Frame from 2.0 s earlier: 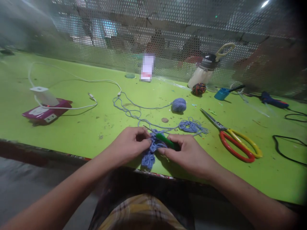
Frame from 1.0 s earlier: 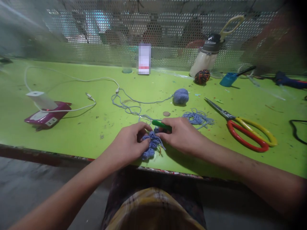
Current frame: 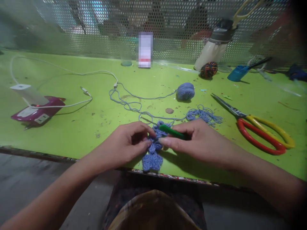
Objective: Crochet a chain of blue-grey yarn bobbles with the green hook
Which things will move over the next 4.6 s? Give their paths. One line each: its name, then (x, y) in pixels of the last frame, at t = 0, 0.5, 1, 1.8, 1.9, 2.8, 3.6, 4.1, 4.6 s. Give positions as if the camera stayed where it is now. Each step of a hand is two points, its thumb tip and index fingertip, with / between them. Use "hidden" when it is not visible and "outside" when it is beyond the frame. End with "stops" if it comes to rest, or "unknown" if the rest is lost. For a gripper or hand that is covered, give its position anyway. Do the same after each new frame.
blue-grey crocheted bobble chain: (154, 148) (154, 147) (153, 156) (157, 149) (158, 148) (161, 148) (154, 154) (156, 148) (156, 151)
green crochet hook: (170, 131) (166, 127) (156, 124) (179, 128) (181, 125) (185, 109) (220, 140) stops
left hand: (151, 141)/(155, 139) (150, 143)/(158, 141) (155, 146)/(157, 152) (154, 144)/(158, 148) (156, 145)/(159, 148) (161, 141)/(162, 144) (165, 143)/(164, 144) (156, 140)/(156, 142) (155, 143)/(158, 145)
right hand: (160, 139)/(172, 150) (166, 137)/(177, 151) (155, 133)/(164, 143) (173, 141)/(178, 146) (172, 140)/(176, 144) (174, 120)/(173, 127) (163, 147)/(165, 141) (164, 148)/(165, 151) (161, 149)/(161, 142)

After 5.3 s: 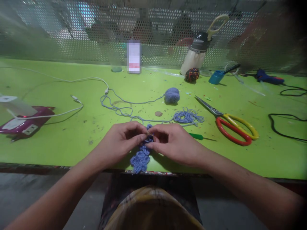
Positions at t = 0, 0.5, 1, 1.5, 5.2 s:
blue-grey crocheted bobble chain: (143, 153) (146, 150) (146, 151) (150, 145) (151, 143)
left hand: (148, 137)/(149, 138) (148, 138)/(147, 131) (148, 140)/(150, 144) (147, 143)/(150, 142) (141, 146)/(149, 148)
right hand: (147, 144)/(149, 144) (150, 139)/(149, 141) (151, 138)/(146, 142) (161, 142)/(156, 140) unknown

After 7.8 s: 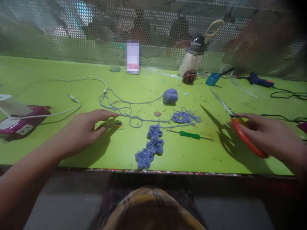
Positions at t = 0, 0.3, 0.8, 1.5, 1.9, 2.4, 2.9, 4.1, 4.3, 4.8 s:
blue-grey crocheted bobble chain: (152, 148) (152, 148) (152, 146) (152, 130) (154, 121) (151, 112) (154, 124) (159, 128) (157, 127) (156, 132)
red and yellow scissors: (237, 123) (224, 126) stops
left hand: (109, 124)/(118, 117) (114, 120)/(118, 120) (147, 133)/(143, 135) (143, 111)/(148, 114) (156, 123)/(153, 117) (142, 120)/(144, 110) (145, 140)/(151, 111) (164, 116)/(166, 118) (163, 115)/(163, 118) (144, 111)/(150, 113)
right hand: (231, 122)/(235, 119) (223, 121)/(227, 116) (161, 130)/(158, 121) (154, 116)/(156, 116) (157, 106)/(163, 108) (163, 108)/(164, 96) (170, 118)/(167, 109) (165, 119)/(153, 106) (165, 117)/(157, 104) (156, 119)/(154, 110)

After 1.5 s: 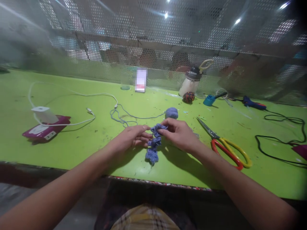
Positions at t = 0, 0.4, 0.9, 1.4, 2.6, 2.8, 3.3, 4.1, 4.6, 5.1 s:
blue-grey crocheted bobble chain: (155, 143) (157, 136) (155, 128) (158, 138) (162, 142) (160, 140) (158, 145) (165, 132) (164, 134) (166, 136)
left hand: (149, 126)/(152, 129) (159, 137)/(157, 132) (147, 134)/(150, 126) (149, 151)/(156, 128) (166, 132)/(167, 134) (165, 131)/(165, 133) (149, 126)/(154, 128) (128, 117)/(131, 113) (118, 106)/(119, 105) (158, 114)/(160, 125)
right hand: (158, 131)/(159, 131) (160, 123)/(165, 125) (166, 125)/(166, 116) (171, 134)/(168, 127) (166, 134)/(157, 123) (167, 132)/(160, 121) (159, 133)/(158, 126) (166, 124)/(166, 117) (170, 122)/(168, 115) (171, 121)/(169, 117)

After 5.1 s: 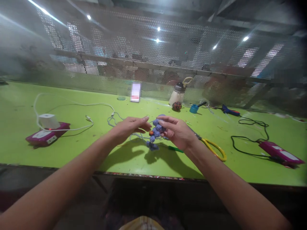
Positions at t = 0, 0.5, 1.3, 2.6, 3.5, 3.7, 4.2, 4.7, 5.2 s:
blue-grey crocheted bobble chain: (155, 134) (149, 136) (124, 126) (137, 133) (146, 141) (146, 138) (148, 139) (150, 137) (147, 133)
left hand: (149, 117)/(151, 127) (156, 130)/(157, 129) (126, 117)/(124, 119) (141, 124)/(140, 124) (136, 126)/(140, 129) (138, 129)/(135, 128) (148, 137)/(142, 136) (150, 136)/(145, 132) (151, 136)/(151, 129)
right hand: (158, 121)/(158, 119) (151, 115)/(150, 115) (149, 154)/(150, 159) (160, 149)/(155, 138) (148, 146)/(147, 145) (151, 144)/(149, 142) (149, 140)/(147, 137) (149, 133)/(148, 134) (146, 132)/(143, 129)

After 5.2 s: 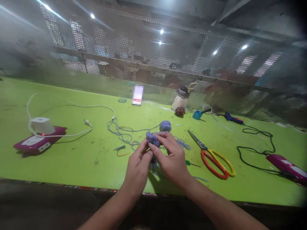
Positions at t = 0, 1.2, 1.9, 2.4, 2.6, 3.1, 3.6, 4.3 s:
blue-grey crocheted bobble chain: (153, 146) (148, 164) (147, 159) (147, 159) (147, 157) (148, 158) (149, 161) (150, 158)
left hand: (157, 149)/(157, 140) (155, 150)/(158, 152) (149, 146)/(156, 152) (149, 144)/(155, 150) (149, 144)/(153, 148) (153, 145)/(154, 151) (156, 149)/(159, 152) (155, 148)/(157, 156)
right hand: (152, 145)/(149, 141) (153, 143)/(149, 147) (163, 134)/(159, 130) (158, 144)/(157, 146) (157, 145)/(160, 149) (158, 145)/(155, 138) (157, 144)/(158, 147) (160, 142)/(162, 144)

